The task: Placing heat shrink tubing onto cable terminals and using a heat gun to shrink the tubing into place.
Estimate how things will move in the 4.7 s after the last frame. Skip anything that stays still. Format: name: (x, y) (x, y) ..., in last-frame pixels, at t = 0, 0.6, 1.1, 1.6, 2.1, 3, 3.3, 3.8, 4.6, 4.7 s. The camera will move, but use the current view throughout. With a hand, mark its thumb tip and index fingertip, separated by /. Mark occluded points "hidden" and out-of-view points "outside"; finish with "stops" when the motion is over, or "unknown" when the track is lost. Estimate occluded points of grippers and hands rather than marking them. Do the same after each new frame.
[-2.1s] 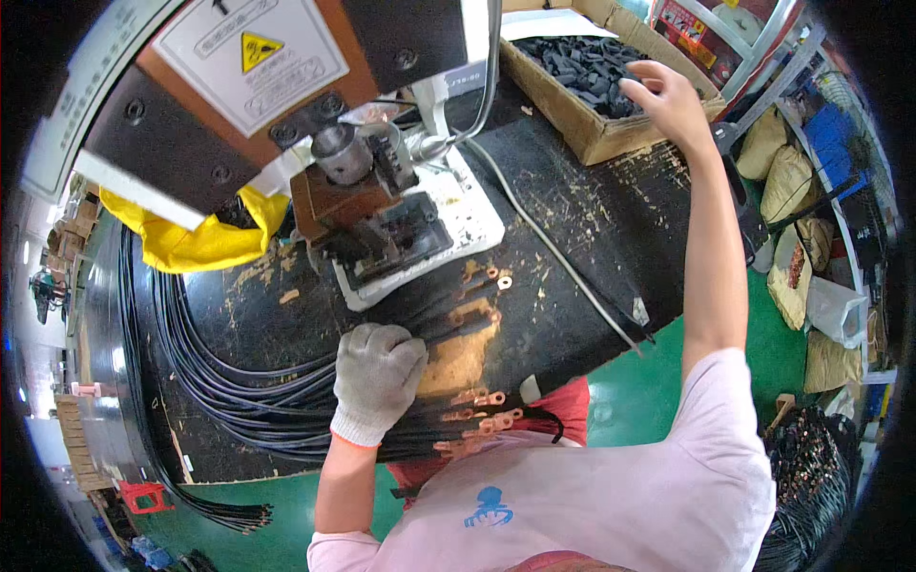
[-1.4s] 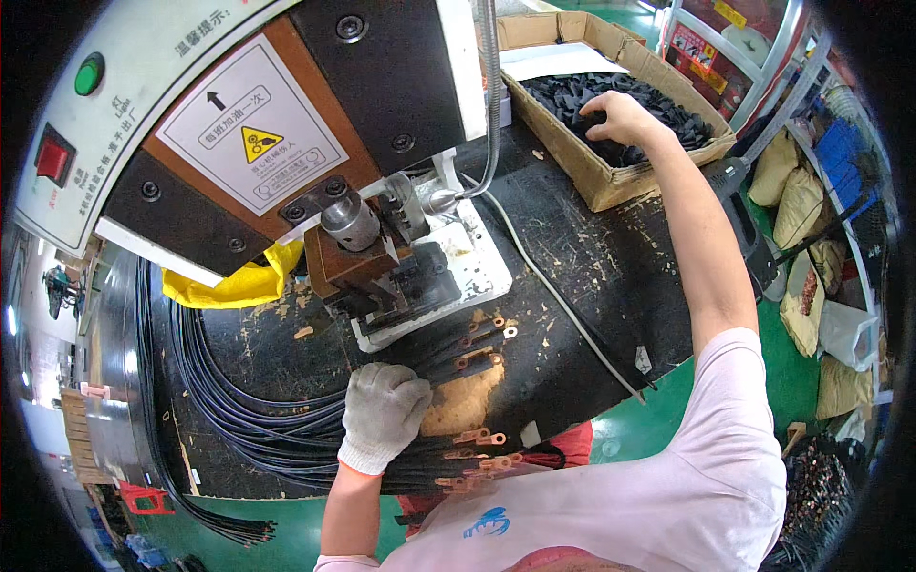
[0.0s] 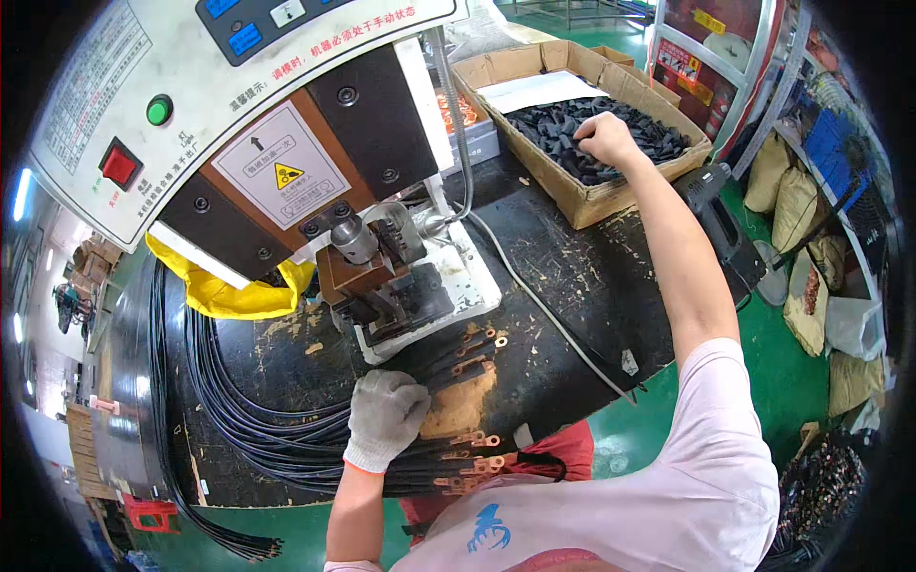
black cable with copper lug: hidden hidden (418, 437) (441, 395) (451, 393) (443, 396) (434, 393) (434, 377) stops
black cable with copper lug: hidden hidden hidden hidden hidden (435, 449) (435, 449) (437, 444) (425, 394) (426, 394)
handful of black heat shrink tubes: (584, 139) (618, 260) (598, 271) stops
black heat shrink tube: hidden hidden (625, 280) (598, 316) (547, 366) (490, 383) (475, 379) (477, 371) hidden hidden
black heat shrink tube: hidden hidden hidden hidden hidden hidden hidden (630, 254) (514, 360) (521, 360)
left hand: (424, 400)/(421, 396) (423, 392)/(422, 390) (395, 447)/(395, 435) (418, 411)/(417, 395) (425, 410)/(425, 392) (424, 410)/(425, 394) (405, 391)/(402, 376) (412, 448)/(408, 437) (410, 404)/(407, 391) (410, 404)/(407, 392)
right hand: (583, 146)/(578, 135) (613, 245)/(615, 233) (634, 288)/(632, 271) (593, 335)/(585, 314) (524, 384)/(515, 364) (474, 403)/(472, 381) (540, 342)/(543, 325) (620, 272)/(630, 258) (486, 381)/(478, 359) (489, 382)/(482, 362)

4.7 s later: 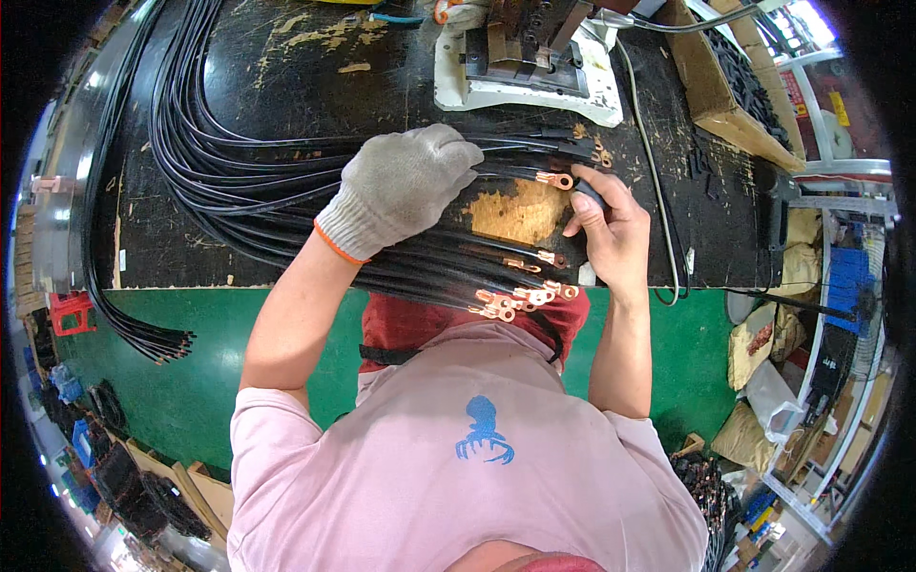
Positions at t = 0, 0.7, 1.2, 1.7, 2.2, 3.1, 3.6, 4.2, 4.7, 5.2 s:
black cable with copper lug: (498, 170) (496, 175) (492, 175) (502, 172) (519, 173) (519, 173) (519, 173) (519, 173) hidden hidden
black cable with copper lug: hidden hidden hidden (486, 242) (507, 225) (521, 206) (526, 207) (527, 206) (521, 173) (507, 176)
black heat shrink tube: (590, 193) (538, 186) (520, 186) (560, 182) (569, 179) (569, 179) (569, 179) (569, 179) hidden hidden
black heat shrink tube: hidden hidden hidden hidden (675, 69) (574, 218) (574, 215) (569, 212) (556, 178) (555, 179)
left hand: (463, 176)/(468, 158) (465, 181)/(474, 164) (463, 181)/(469, 163) (459, 139)/(462, 123) (465, 227)/(457, 207) (477, 208)/(496, 188) (488, 207)/(498, 191) (484, 208)/(497, 190) (481, 180)/(483, 168) (437, 247)/(437, 228)
right hand: (574, 194)/(572, 169) (516, 197)/(520, 169) (507, 198)/(517, 173) (651, 68)/(650, 59) (674, 83)/(672, 71) (565, 222)/(562, 199) (551, 225)/(551, 197) (552, 217)/(560, 194) (701, 177)/(706, 183) (712, 194)/(712, 185)

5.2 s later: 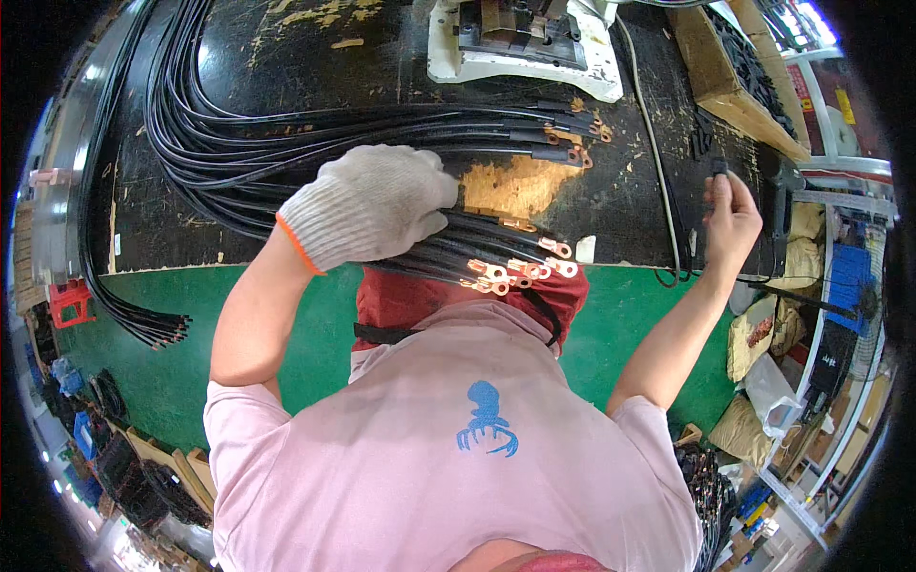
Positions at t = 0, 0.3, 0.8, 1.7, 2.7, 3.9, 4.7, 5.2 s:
black cable with copper lug: (469, 217) (461, 216) (480, 167) (488, 175) (489, 178) (490, 180) (495, 181) (497, 177)
black heat shrink tube: (719, 167) (613, 198) (618, 208) (580, 202) (580, 192) (598, 163) stops
black heat shrink tube: hidden hidden hidden hidden hidden (578, 206) (543, 197) (536, 190)
left hand: (426, 222)/(426, 203) (426, 225)/(428, 201) (441, 185)/(455, 157) (458, 183)/(465, 158) (460, 184)/(468, 158) (456, 190)/(467, 161) (452, 190)/(471, 160) (450, 184)/(468, 154)
right hand: (712, 175)/(713, 166) (623, 206)/(617, 185) (633, 215)/(629, 204) (564, 208)/(564, 187) (571, 199)/(574, 168) (562, 208)/(559, 183) (522, 202)/(509, 179) (502, 195)/(498, 167)

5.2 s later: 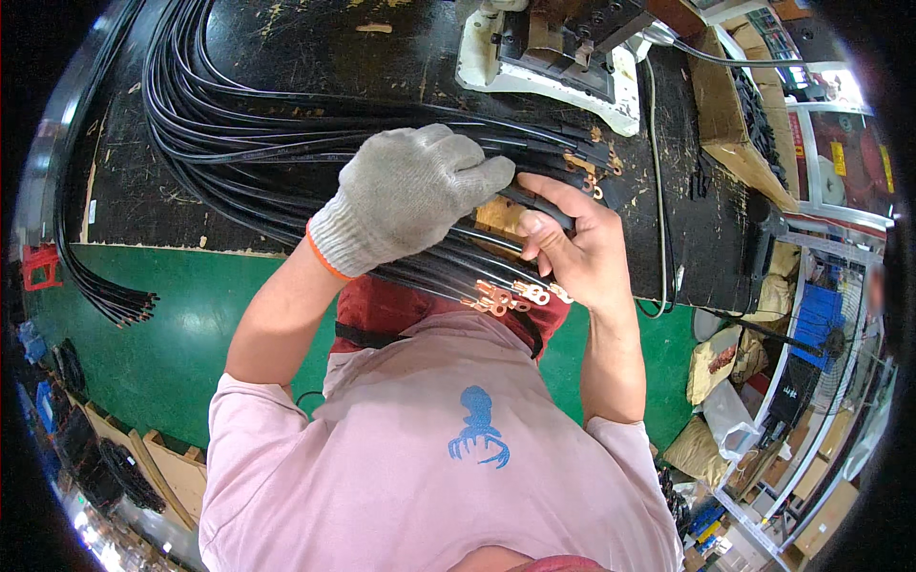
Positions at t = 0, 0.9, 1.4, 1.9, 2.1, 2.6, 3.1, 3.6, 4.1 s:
black cable with copper lug: (521, 197) (508, 190) (524, 176) (525, 196) stops
black cable with copper lug: (497, 240) (497, 240) (497, 240) (520, 224) (531, 217) stops
black heat shrink tube: (552, 214) (532, 206) (538, 181) (535, 200) stops
left hand: (468, 196)/(493, 169) (466, 192)/(493, 166) (479, 177)/(491, 153) (474, 220)/(472, 208) (472, 209)/(489, 192) (481, 210)/(493, 192) stops
right hand: (521, 215)/(518, 186) (508, 204)/(511, 182) (598, 223)/(594, 214) (591, 252)/(595, 224) (587, 250)/(588, 222) (593, 243)/(591, 224) (582, 254)/(590, 223) stops

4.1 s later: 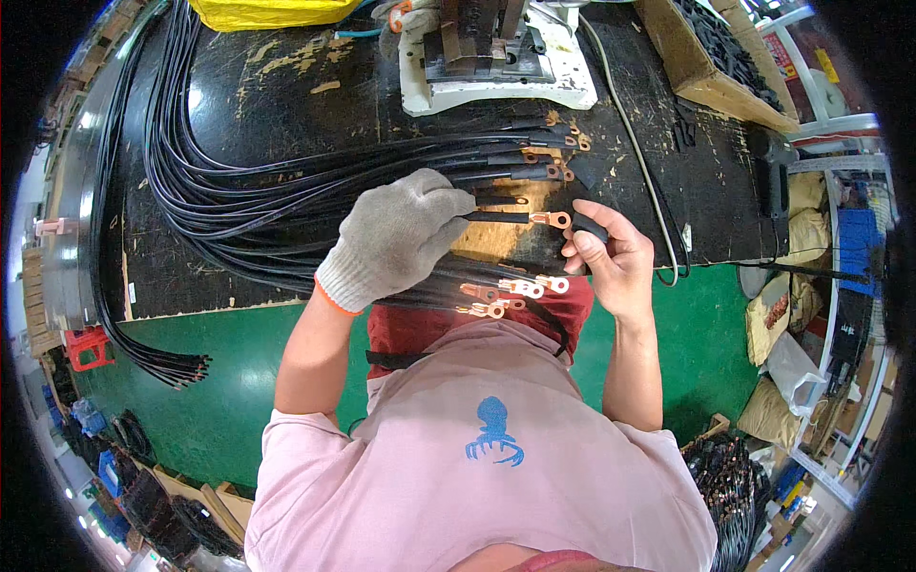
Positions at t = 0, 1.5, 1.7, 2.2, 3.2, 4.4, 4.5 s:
right hand: (575, 232)/(572, 204) (578, 234)/(576, 203) (577, 235)/(576, 203) (582, 234)/(579, 203) (589, 236)/(590, 203) stops

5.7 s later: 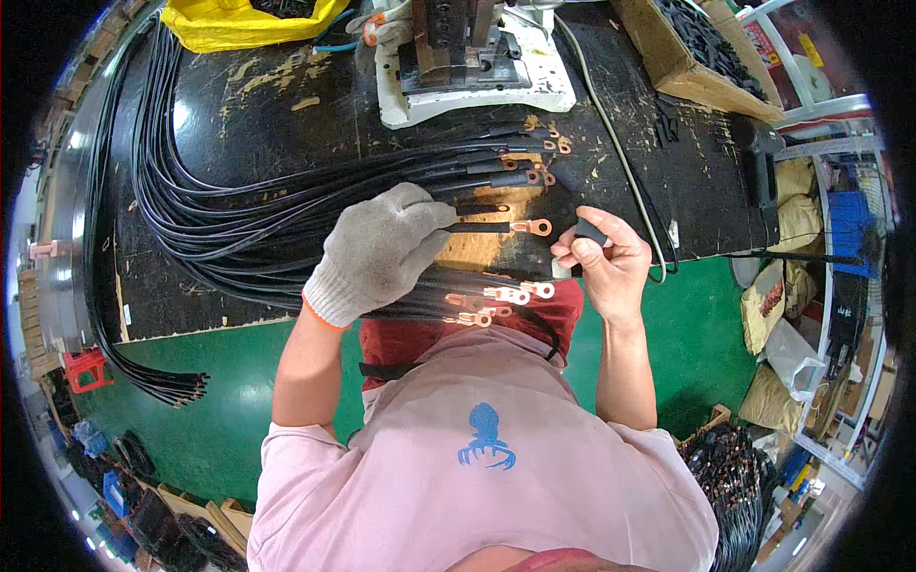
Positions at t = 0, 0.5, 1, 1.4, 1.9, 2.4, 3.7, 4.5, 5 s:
black cable with copper lug: (478, 227) (474, 227) (469, 228) (473, 228) (476, 228) (466, 233) (452, 198) (456, 204) (456, 204)
black cable with copper lug: hidden hidden hidden hidden hidden hidden hidden (452, 280) (456, 241)
black heat shrink tube: (590, 232) (692, 187) hidden hidden hidden hidden hidden hidden hidden
black heat shrink tube: hidden hidden hidden (672, 160) (571, 236) (506, 237) (495, 193) (500, 199) (500, 199)
black heat shrink tube: hidden hidden hidden hidden hidden hidden hidden (583, 245) (552, 246)
left hand: (443, 235)/(445, 218) (439, 233)/(443, 216) (434, 235)/(441, 215) (437, 236)/(442, 217) (441, 233)/(446, 214) (441, 236)/(446, 221) (415, 215)/(418, 212) (438, 276)/(428, 256) (430, 248)/(433, 231)
right hand: (573, 242)/(575, 210) (683, 177)/(683, 167) (653, 131)/(666, 135) (675, 168)/(680, 158) (558, 242)/(555, 213) (501, 247)/(494, 216) (588, 18)/(591, 21) (589, 249)/(579, 226) (542, 251)/(534, 230)

